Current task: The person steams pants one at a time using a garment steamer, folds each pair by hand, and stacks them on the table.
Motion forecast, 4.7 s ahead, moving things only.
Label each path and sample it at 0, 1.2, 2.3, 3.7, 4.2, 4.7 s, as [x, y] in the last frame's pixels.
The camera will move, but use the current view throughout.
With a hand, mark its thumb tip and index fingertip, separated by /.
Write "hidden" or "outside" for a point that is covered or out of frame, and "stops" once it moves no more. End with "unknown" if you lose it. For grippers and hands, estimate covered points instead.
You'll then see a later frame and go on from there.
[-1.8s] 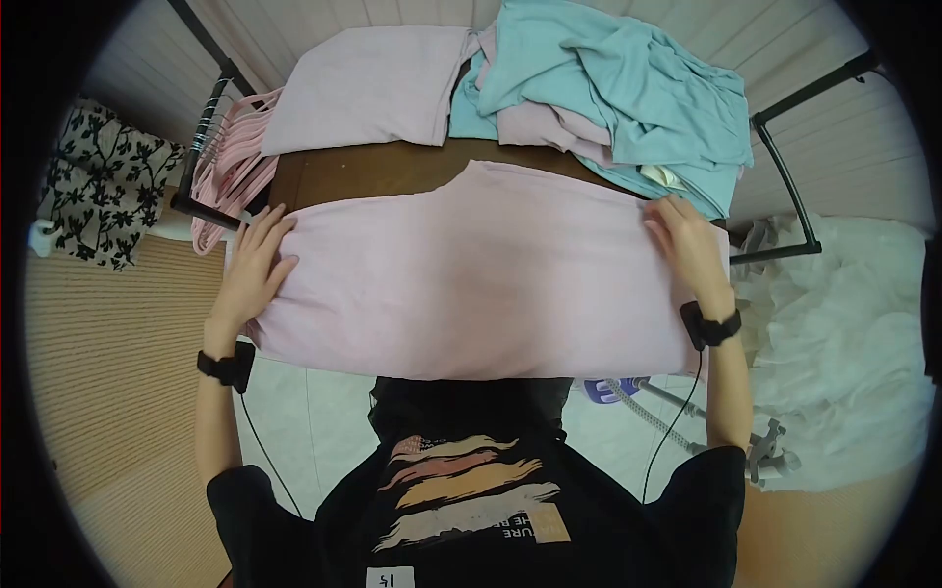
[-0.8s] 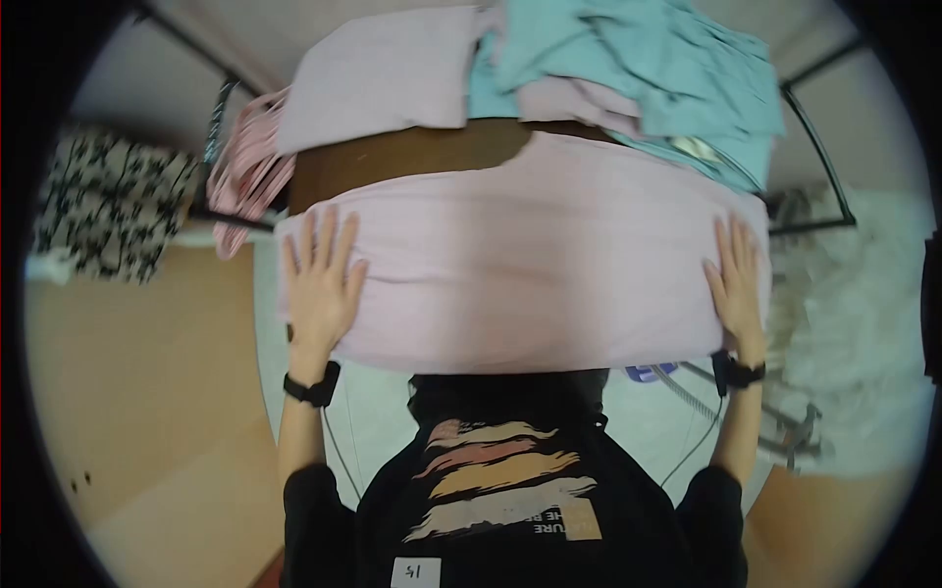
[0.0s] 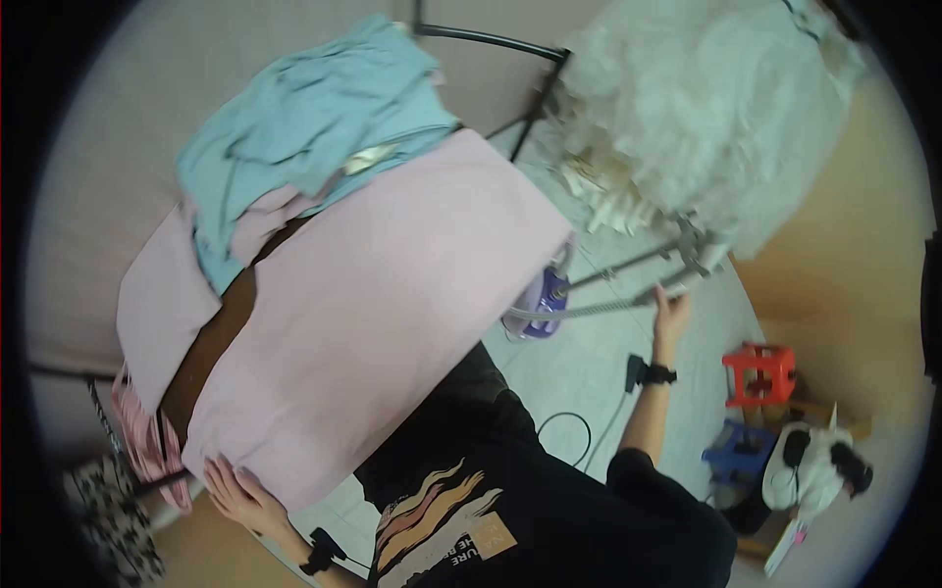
pink pants: [368, 309] [320, 378] [352, 363] [335, 347] [314, 356] [372, 310]
white garment steamer head: [698, 269] [268, 340] [292, 340] [585, 187] [241, 506] [539, 296]
left hand: [237, 473]/[215, 457] [244, 487]/[208, 493] [249, 501]/[214, 503] [267, 493]/[223, 496] [301, 502]/[224, 499] [284, 488]/[234, 491]
right hand: [656, 286]/[669, 285] [367, 307]/[332, 285] [393, 309]/[349, 291] [642, 242]/[640, 207] [322, 475]/[289, 461] [598, 354]/[600, 330]

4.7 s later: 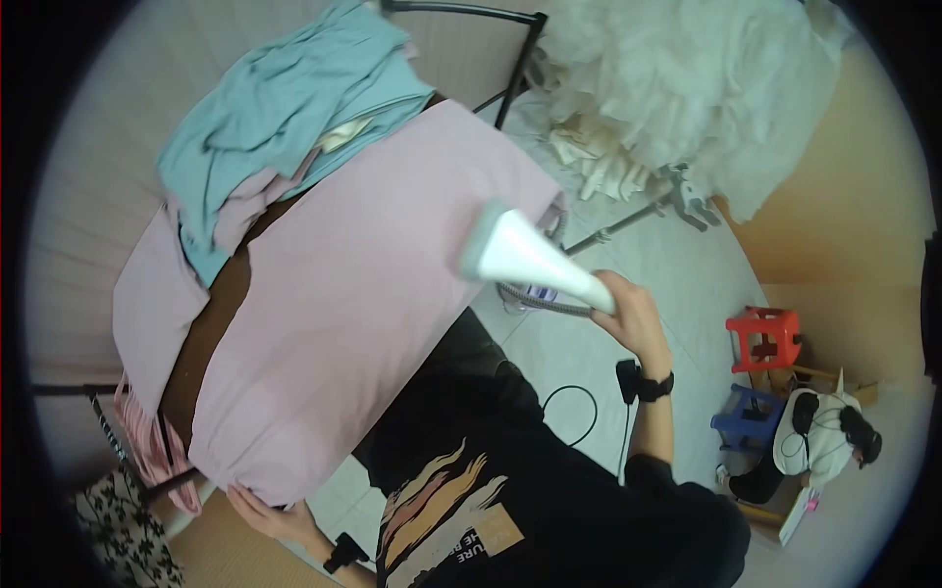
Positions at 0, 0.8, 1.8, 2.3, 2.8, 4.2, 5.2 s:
pink pants: [361, 287] [369, 287] [324, 330] [303, 332] [296, 348] [248, 441] [289, 376]
white garment steamer head: [527, 257] [706, 217] [689, 220] stops
left hand: [285, 476]/[235, 484] [284, 479]/[238, 479] [239, 506]/[231, 504] [248, 495]/[230, 504] [244, 452]/[220, 455] outside outside
right hand: [592, 314]/[593, 288] [660, 244]/[662, 245] [480, 243]/[490, 213] [417, 227]/[403, 190] [410, 236]/[394, 205] [396, 255]/[370, 219] [413, 226]/[402, 175]

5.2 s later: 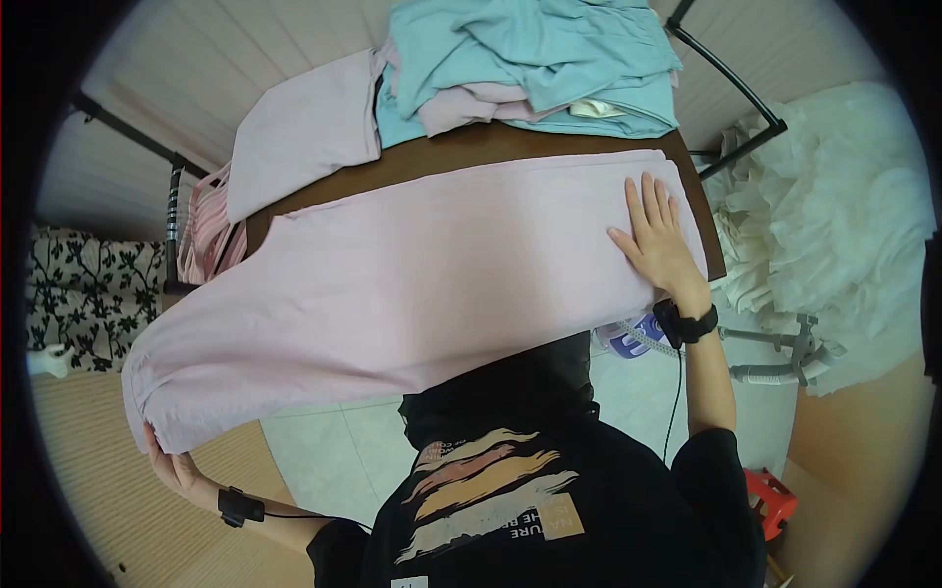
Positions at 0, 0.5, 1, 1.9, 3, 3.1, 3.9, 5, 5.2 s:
pink pants: [419, 279] [323, 317] [523, 259] [488, 262] [448, 249] [450, 251] [457, 294] [462, 317] [471, 341]
left hand: [146, 429]/[147, 411] [165, 419]/[166, 404] [442, 333]/[410, 206] [328, 259]/[318, 241] [387, 392]/[386, 379] [386, 388]/[384, 378] [383, 428]/[377, 404] [404, 464]/[391, 450] [415, 487]/[403, 475]
right hand: [614, 230]/[631, 181] [600, 250]/[602, 204] [714, 211]/[657, 174] [647, 211]/[666, 185] [515, 173]/[518, 117] [573, 334]/[572, 327] [595, 392]/[582, 384] [609, 396]/[603, 369] [631, 404]/[630, 387]

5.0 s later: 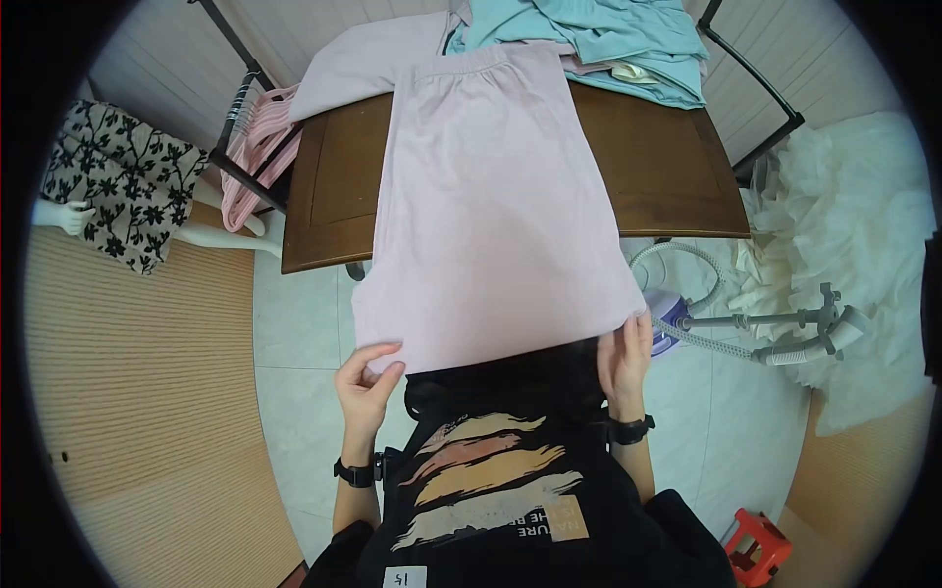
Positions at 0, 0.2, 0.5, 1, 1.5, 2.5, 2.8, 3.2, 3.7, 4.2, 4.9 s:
pink pants: [493, 220] [499, 231] [493, 248] [488, 181] [496, 164] [498, 195] [489, 191] [388, 44] [372, 53] [364, 50] [378, 60]
left hand: [396, 364]/[387, 344] [403, 386]/[393, 362] [371, 385]/[368, 367] [328, 230]/[329, 209] [367, 155]/[364, 144] [394, 254]/[408, 268] [389, 252]/[401, 261] [244, 44]/[263, 36] [296, 74]/[305, 83] [362, 75]/[350, 48] [460, 76]/[472, 56]
right hand: [635, 315]/[630, 287] [660, 312]/[659, 296] [641, 356]/[657, 331] [668, 226]/[694, 205] [633, 144]/[641, 122] [614, 249]/[623, 240] [608, 210]/[629, 186] outside [422, 43]/[420, 39] [393, 75]/[379, 41] [451, 60]/[447, 79]

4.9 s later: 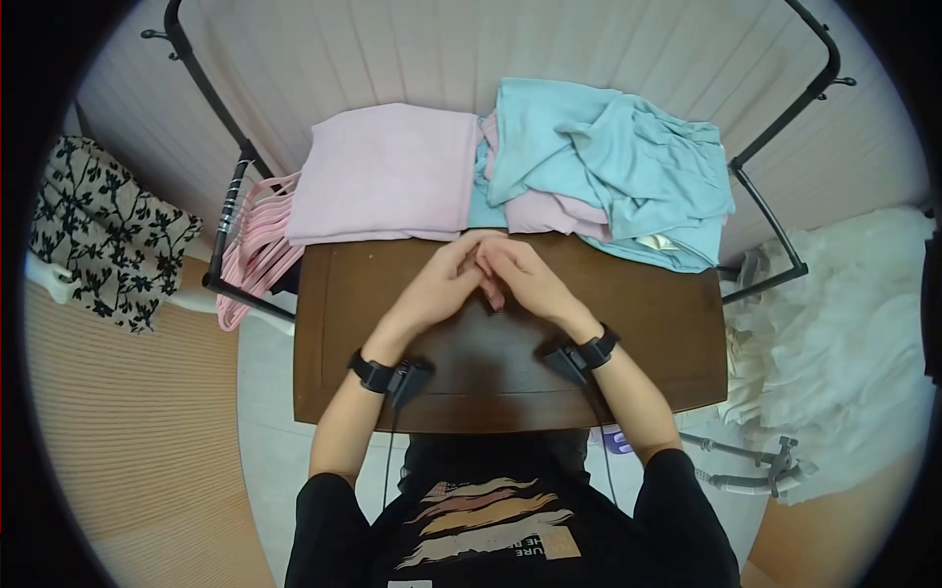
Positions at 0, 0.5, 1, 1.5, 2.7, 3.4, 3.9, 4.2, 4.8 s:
light blue pants: [611, 159] [611, 159] [606, 161] [613, 157] [601, 284] [499, 299] [439, 353] [434, 356] [602, 442]
left hand: [487, 272]/[501, 238] [522, 260]/[531, 252] [524, 267]/[536, 264] [535, 282]/[546, 255] [466, 392]/[462, 363] [324, 436]/[312, 402] [284, 462]/[271, 443] [271, 460]/[255, 442] [284, 455]/[272, 427]
right hand: [479, 254]/[472, 272] [536, 254]/[533, 251] [711, 190]/[734, 197] [705, 214]/[721, 198] [499, 449]/[494, 435] [592, 138]/[587, 105] [601, 242]/[593, 222] [580, 278]/[572, 260] [850, 370]/[864, 341]

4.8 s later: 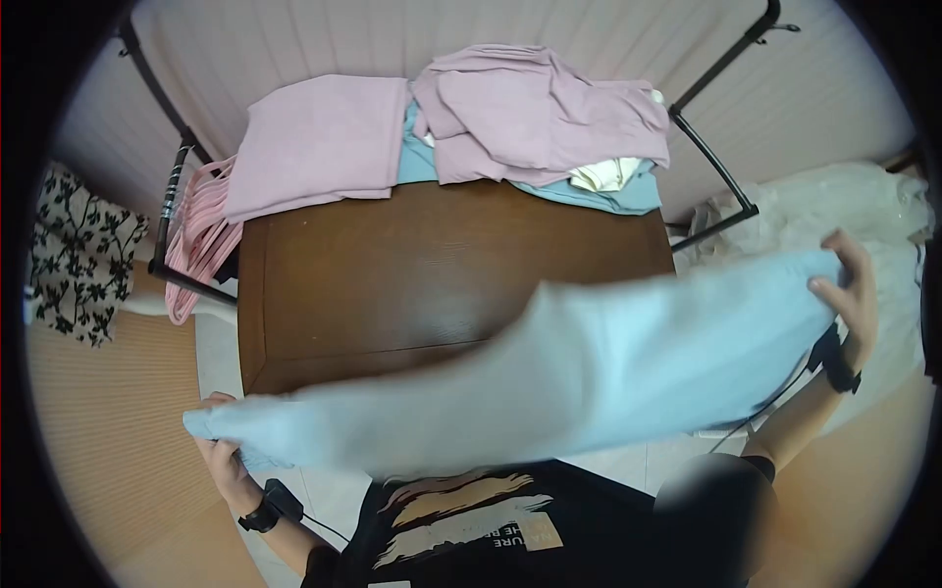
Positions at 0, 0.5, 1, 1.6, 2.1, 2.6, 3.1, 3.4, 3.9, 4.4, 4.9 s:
light blue pants: [552, 382] [490, 293] [575, 361] [498, 305] [452, 316] [408, 321] [409, 305] [394, 293] [408, 302] [454, 293] [487, 287]
left hand: [234, 434]/[220, 406] [261, 352]/[248, 321] [266, 400]/[241, 381] [270, 359]/[245, 308] [281, 341]/[264, 298] [266, 321]/[249, 284] [273, 327]/[260, 287] [269, 313]/[258, 274] [271, 321]/[262, 281] [300, 325]/[287, 285] [328, 321]/[313, 279]
right hand: [814, 287]/[825, 259] [643, 216]/[643, 201] [815, 289]/[817, 279] [699, 217]/[702, 185] [588, 303]/[595, 256] [590, 311]/[597, 267] [608, 302]/[617, 267] [600, 292]/[609, 257] [605, 306]/[617, 269] [607, 293]/[625, 256] [581, 310]/[601, 264]

